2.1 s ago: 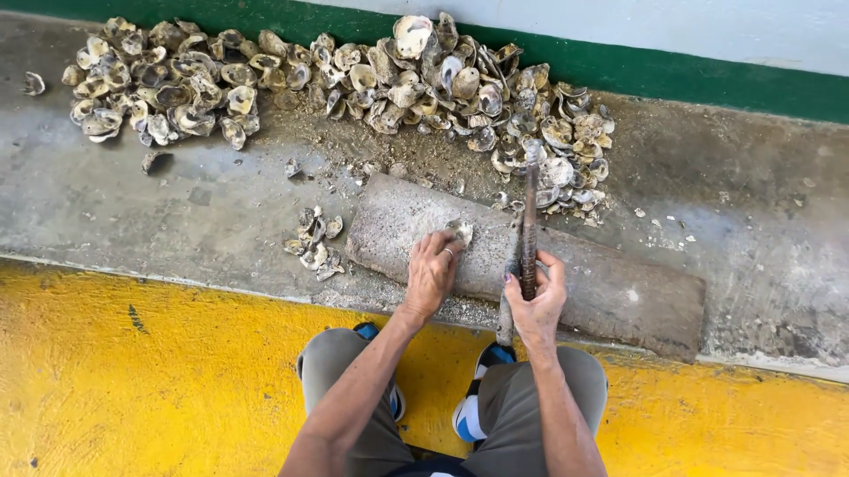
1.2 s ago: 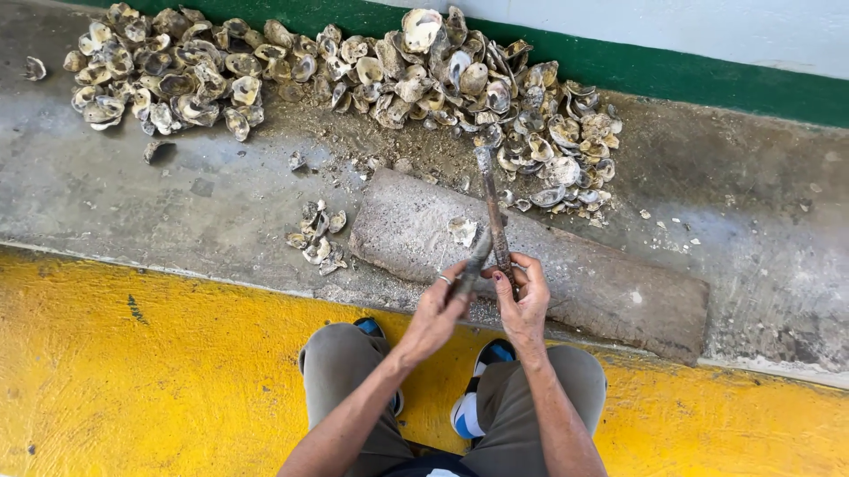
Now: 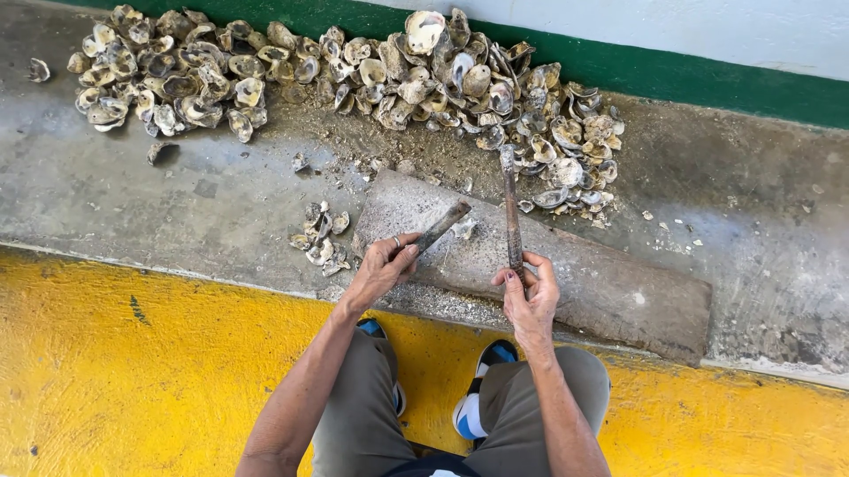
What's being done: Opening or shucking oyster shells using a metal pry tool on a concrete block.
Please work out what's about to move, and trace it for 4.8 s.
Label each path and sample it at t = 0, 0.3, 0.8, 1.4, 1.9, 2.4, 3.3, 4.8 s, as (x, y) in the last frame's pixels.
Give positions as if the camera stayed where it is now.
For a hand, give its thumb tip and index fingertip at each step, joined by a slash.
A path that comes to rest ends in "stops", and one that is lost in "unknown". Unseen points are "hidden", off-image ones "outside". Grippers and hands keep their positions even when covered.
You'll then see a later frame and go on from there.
rusty rebar rod with flattened tip: (512, 223) (511, 223) (509, 224) (503, 226) (491, 229) (487, 232) (486, 223) (478, 219)
short grey metal pry tool: (432, 233) (433, 234) (430, 232) (434, 238) (433, 230) (435, 233) (433, 228) (471, 264)
left hand: (415, 248)/(423, 236) (415, 248)/(421, 235) (410, 247)/(419, 236) (417, 251)/(420, 236) (418, 245)/(420, 228) (422, 254)/(421, 238) (422, 242)/(423, 235) (470, 293)/(464, 259)
right hand: (510, 272)/(517, 256) (509, 273)/(515, 257) (508, 274)/(516, 257) (502, 276)/(510, 261) (497, 279)/(506, 261) (494, 280)/(504, 261) (503, 274)/(502, 243) (470, 266)/(485, 252)

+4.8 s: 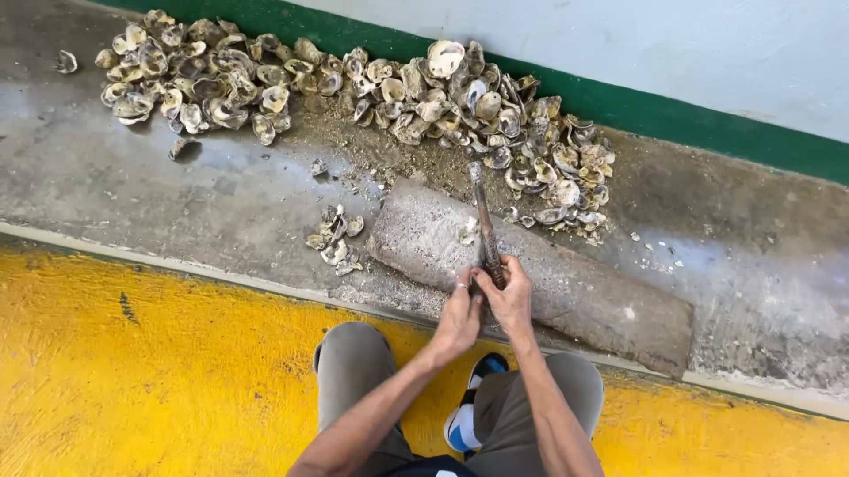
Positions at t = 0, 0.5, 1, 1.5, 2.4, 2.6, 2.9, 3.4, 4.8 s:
rusty rebar rod with flattened tip: (487, 228) (499, 225) (514, 220) (530, 238) (560, 229) (610, 232) (624, 235) (560, 228) (570, 220)
short grey metal pry tool: (479, 269) (496, 290) (501, 280) (519, 291) (534, 282) (565, 277) (574, 279) (530, 282) (470, 252)
whitish oyster shell: (467, 232) (471, 226) (465, 232) (454, 237) (105, 156) stops
small grey oyster shell: hidden hidden hidden hidden hidden hidden (544, 219) (494, 249) (492, 242)
left hand: (478, 296)/(472, 264) (451, 226)/(462, 230) (447, 222)/(471, 225) (470, 241)/(456, 223) (491, 194)/(497, 193) (550, 241)/(552, 233) (552, 244)/(552, 226) (487, 284)/(498, 266) (451, 266)/(451, 262)
right hand: (478, 271)/(492, 260) (493, 277)/(503, 261) (498, 277)/(511, 257) (517, 280)/(528, 270) (536, 274)/(550, 262) (568, 272)/(588, 266) (578, 272)/(597, 269) (531, 275)/(548, 262) (544, 268)/(552, 262)

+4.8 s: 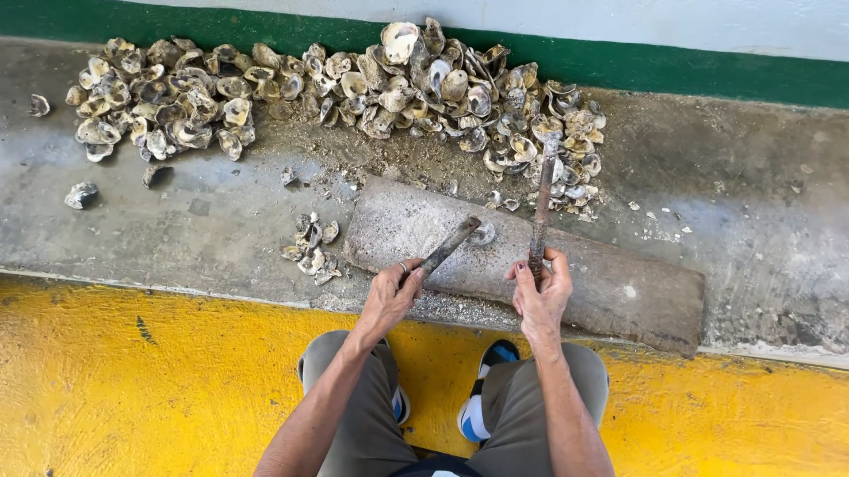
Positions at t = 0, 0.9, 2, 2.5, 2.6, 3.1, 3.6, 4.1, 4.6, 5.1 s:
rusty rebar rod with flattened tip: (543, 207) (522, 213) (482, 242) (481, 244) (479, 253) (493, 258) (495, 247) (486, 223) (482, 223) (477, 226)
short grey metal pry tool: (443, 252) (439, 253) (435, 255) (435, 256) (434, 257) (436, 263) (443, 259) (478, 276) (483, 285) (480, 286)
small grey oyster shell: (483, 233) (483, 233) (483, 233) (483, 233) (483, 233) (483, 233) (483, 233) (483, 233) (452, 232) (454, 231)
left hand: (422, 271)/(426, 264) (416, 271)/(416, 261) (421, 269)/(420, 261) (421, 273)/(420, 264) (419, 273)/(419, 264) (421, 273)/(420, 262) (428, 277)/(426, 266) (489, 311)/(465, 276) (452, 237)/(447, 220) (455, 229)/(454, 223)
right hand: (520, 262)/(529, 254) (511, 264)/(518, 254) (503, 295)/(501, 261) (504, 297)/(502, 267) (504, 298)/(499, 268) (511, 303)/(510, 268) (507, 293)/(518, 266) (477, 276)/(492, 258) stops

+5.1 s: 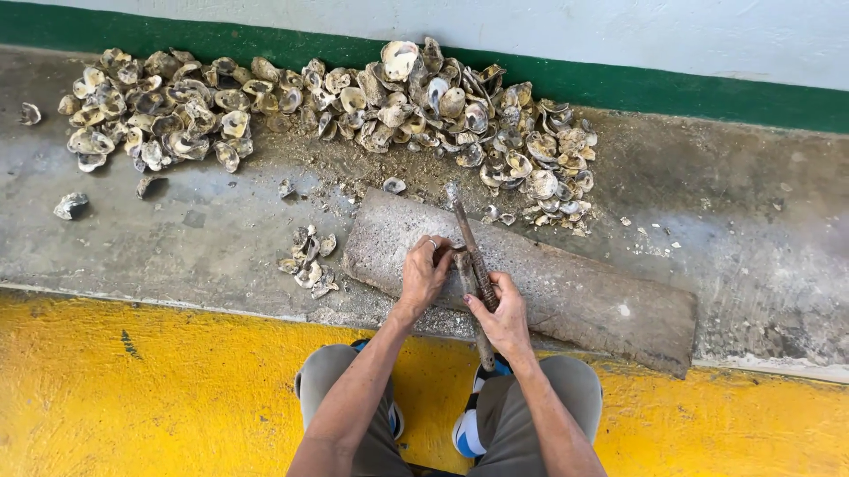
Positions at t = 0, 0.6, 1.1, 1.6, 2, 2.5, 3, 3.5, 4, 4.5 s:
rusty rebar rod with flattened tip: (472, 248) (475, 229) (483, 239) (474, 247) (482, 258) (497, 273) (480, 236) (490, 224) (485, 230) (490, 221)
short grey metal pry tool: (475, 307) (463, 286) (447, 268) (440, 268) (444, 261) (452, 267) (457, 268) (470, 276) (464, 291) (462, 281)
small grey oyster shell: (448, 252) (459, 243) (459, 243) (459, 243) (459, 243) (459, 243) (459, 243) (459, 243) (434, 239) (417, 239)
left hand: (450, 250)/(449, 244) (456, 301)/(449, 276) (439, 299)/(432, 260) (434, 294)/(428, 257) (433, 292)/(428, 256) (456, 289)/(444, 259) (462, 296)/(442, 261) (437, 242)/(435, 227) (420, 219)/(431, 235) (399, 218)/(429, 217)
right hand: (469, 297)/(483, 279) (457, 277)/(473, 260) (496, 290)/(507, 257) (495, 295)/(497, 262) (495, 302)/(499, 267) (496, 321)/(499, 316) (463, 280)/(477, 276) (472, 276)/(485, 268) (469, 292)/(478, 280) (466, 284)/(475, 270)

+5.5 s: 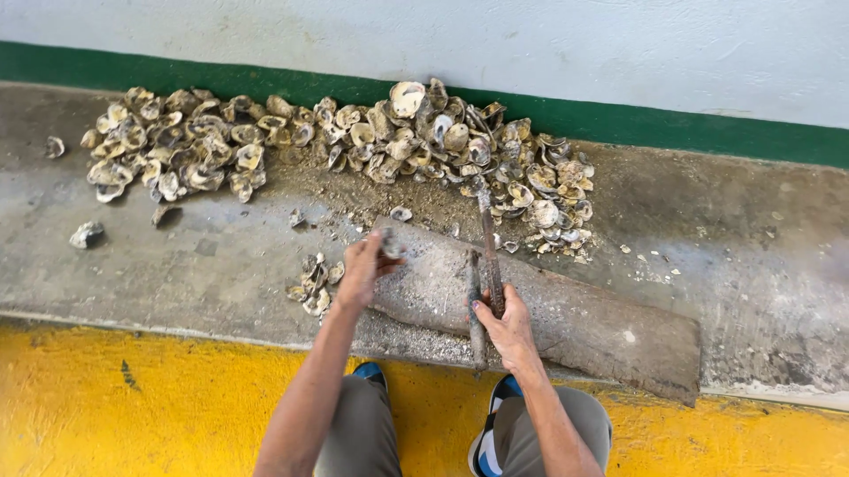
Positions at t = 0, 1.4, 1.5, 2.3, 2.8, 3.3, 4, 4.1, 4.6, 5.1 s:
rusty rebar rod with flattened tip: (490, 248) (487, 258) (488, 260) (492, 265) (492, 266) (505, 263) (608, 247) (600, 245) (568, 239) (539, 236)
short grey metal pry tool: (475, 310) (477, 314) (480, 314) (484, 309) (487, 325) (492, 319) (563, 298) (560, 298) (535, 297) (515, 296)
heap of oyster shells: (455, 151) (455, 151) (455, 151) (460, 147) (478, 166) (478, 175) (473, 176) (474, 173) (476, 177) (466, 172)
left hand: (382, 231)/(393, 239) (352, 140)/(328, 128) (354, 127)/(331, 120) (360, 110)/(345, 110) (385, 174)/(371, 161) (443, 197)/(441, 180) (554, 244)/(585, 220) (550, 223)/(569, 211) (457, 166)/(441, 141) (435, 221)/(430, 215)
right hand: (475, 304)/(484, 297) (477, 307)/(483, 299) (479, 308)/(487, 302) (487, 310)/(492, 301) (483, 313)/(492, 306) (490, 310)/(496, 302) (564, 292)/(577, 287) (561, 290)/(573, 284) (537, 291)/(547, 283) (515, 286)/(523, 278)

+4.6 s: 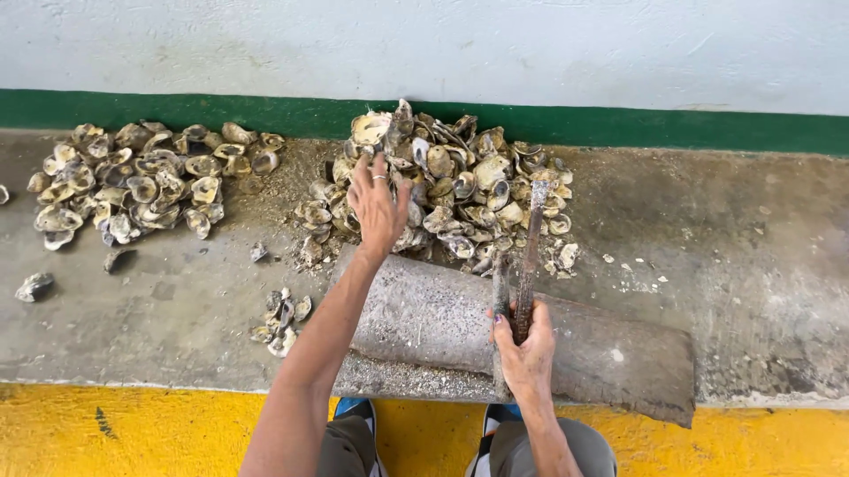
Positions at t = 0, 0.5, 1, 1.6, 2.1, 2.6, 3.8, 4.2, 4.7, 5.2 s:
rusty rebar rod with flattened tip: (531, 258) (499, 258) (470, 271) (482, 264) (447, 273) (435, 281) (435, 327) (449, 328) (461, 312) (450, 325)
short grey metal pry tool: (500, 325) (478, 325) (457, 337) (464, 332) (443, 337) (435, 338) (393, 331) stops
dark and white oyster shell: hidden hidden (384, 225) (412, 298) (413, 298) (411, 298) (412, 326) stops
left hand: (414, 182)/(393, 157) (393, 244)/(388, 237) (400, 235)/(379, 222) (398, 295)/(400, 290) (403, 296)/(404, 295) (402, 292)/(403, 290) (376, 356)/(377, 339) (382, 359)/(380, 338) stops
right hand: (501, 317)/(512, 308) (478, 314)/(486, 304) (455, 325)/(465, 315) (461, 320)/(467, 308) (441, 331)/(447, 317) (434, 338)/(441, 322) (460, 371)/(456, 336) (471, 378)/(472, 336) (489, 371)/(485, 332) (480, 373)/(472, 342)

